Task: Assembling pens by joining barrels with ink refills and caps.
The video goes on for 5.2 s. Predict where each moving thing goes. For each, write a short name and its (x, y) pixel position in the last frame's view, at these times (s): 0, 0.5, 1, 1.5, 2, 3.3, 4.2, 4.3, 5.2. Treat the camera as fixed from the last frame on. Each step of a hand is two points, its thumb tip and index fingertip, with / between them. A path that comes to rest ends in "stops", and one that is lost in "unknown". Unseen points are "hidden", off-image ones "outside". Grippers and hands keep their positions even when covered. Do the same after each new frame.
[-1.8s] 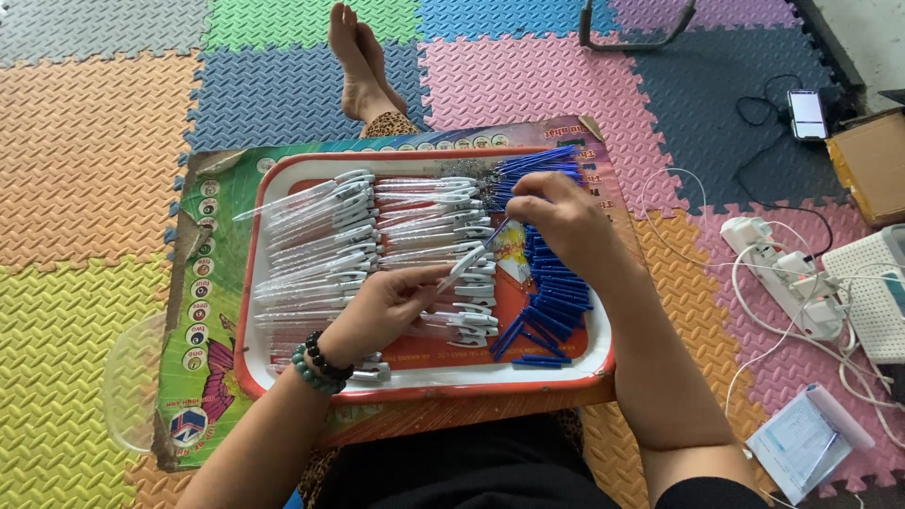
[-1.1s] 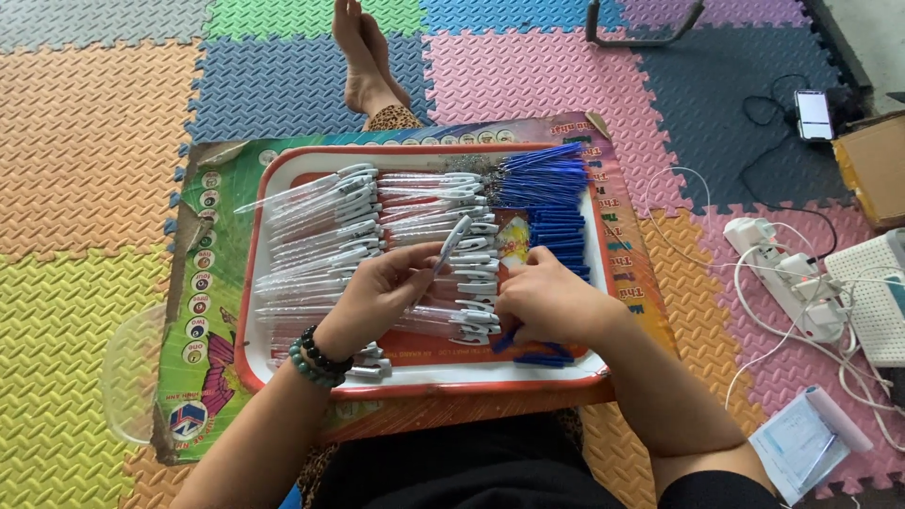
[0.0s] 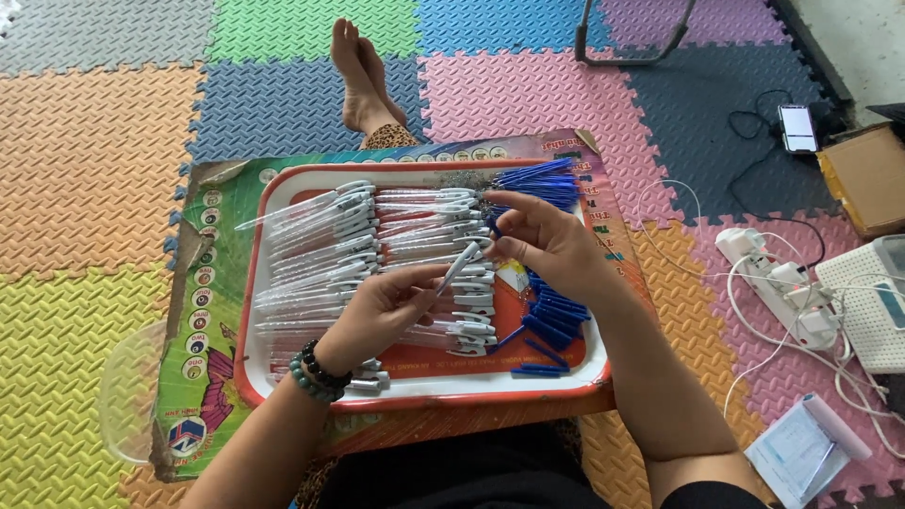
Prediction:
clear pen barrel with white clip: (450, 276) (454, 278) (455, 278) (453, 275) (451, 274) (82, 305) hidden hidden hidden
clear pen barrel with white clip: (303, 205) (303, 205) (303, 205) (303, 205) (303, 205) (303, 205) (305, 205) (305, 202) (459, 272)
blue pen cap: (493, 226) (497, 232) (495, 235) (491, 237) (483, 246) hidden hidden hidden hidden
left hand: (434, 297)/(452, 267) (438, 301)/(456, 272) (437, 300)/(455, 270) (431, 297)/(450, 270) (431, 298)/(448, 274) (81, 331)/(82, 326) (283, 217)/(303, 205) (283, 215)/(298, 204) (447, 288)/(464, 259)
right hand: (499, 245)/(487, 197) (510, 222)/(514, 205) (508, 225)/(511, 213) (505, 227)/(498, 222) (489, 241)/(481, 243) (507, 262)/(515, 256) (508, 250)/(499, 238) (505, 243)/(496, 235) (486, 240)/(488, 227)

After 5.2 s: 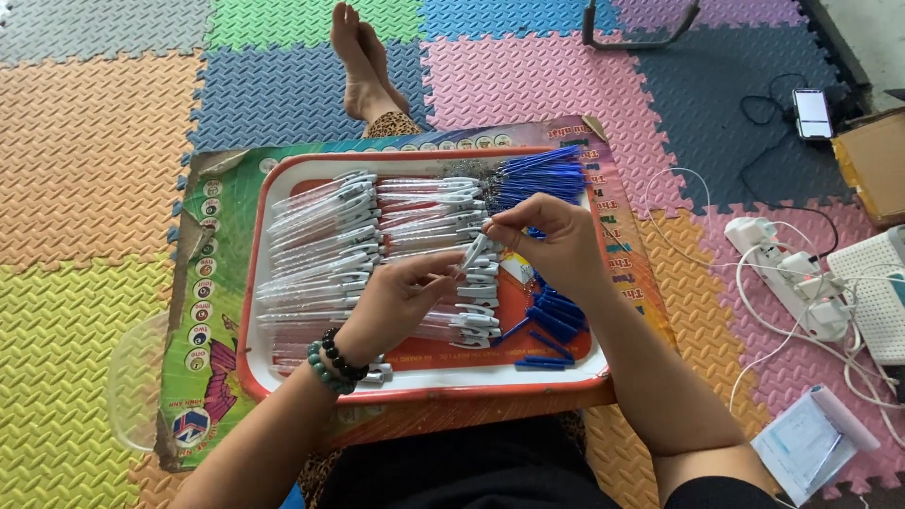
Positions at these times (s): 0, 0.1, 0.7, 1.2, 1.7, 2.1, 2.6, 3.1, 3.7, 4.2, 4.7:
clear pen barrel with white clip: (464, 264) (464, 265) (435, 260) (429, 266) (420, 261) (436, 267) (444, 274) (439, 269) (429, 274) (422, 293) (424, 299)
thin blue ink refill: hidden hidden hidden hidden (531, 182) (508, 207) (484, 236) hidden hidden hidden hidden
left hand: (451, 281)/(469, 251) (452, 281)/(469, 253) (427, 275)/(440, 246) (434, 282)/(440, 246) (426, 271)/(435, 244) (431, 281)/(442, 250) (437, 284)/(451, 256) (435, 283)/(448, 248) (434, 293)/(426, 220) (439, 299)/(430, 225) (445, 306)/(439, 233)
right hand: (492, 231)/(493, 218) (490, 233)/(490, 223) (553, 201)/(556, 196) (550, 202)/(554, 193) (555, 176)/(555, 175) (533, 186)/(527, 186) (514, 206)/(503, 209) (499, 255)/(497, 248) (497, 339)/(497, 329) (497, 250)/(486, 212) (495, 240)/(481, 222)

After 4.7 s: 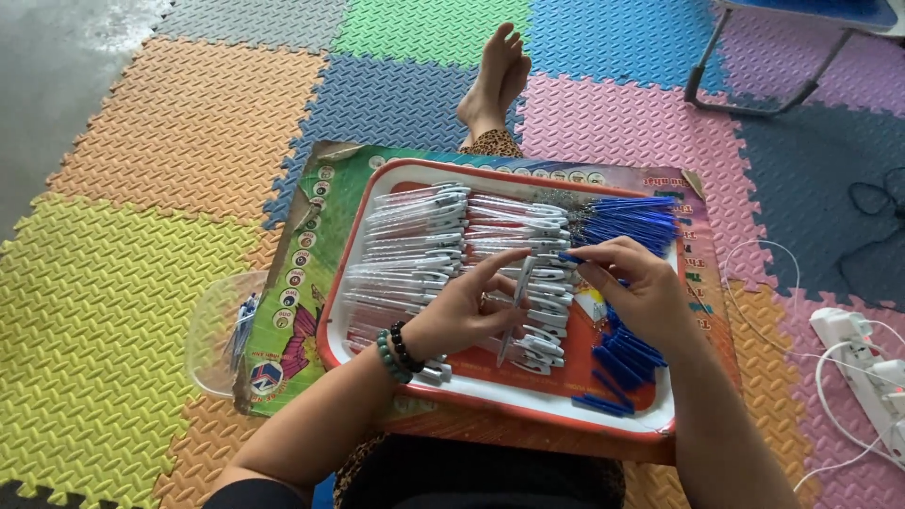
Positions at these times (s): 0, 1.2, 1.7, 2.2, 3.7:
blue pen cap: (570, 257) (560, 274) (561, 273) (581, 265) (587, 263)
left hand: (522, 320)/(530, 251) (518, 332)/(543, 270) (520, 333)/(547, 269) (520, 333)/(546, 272) (522, 323)/(546, 288)
right hand: (583, 269)/(573, 249) (566, 286)/(575, 269) (566, 286)/(574, 270) (581, 270)/(588, 237) (591, 256)/(602, 239)

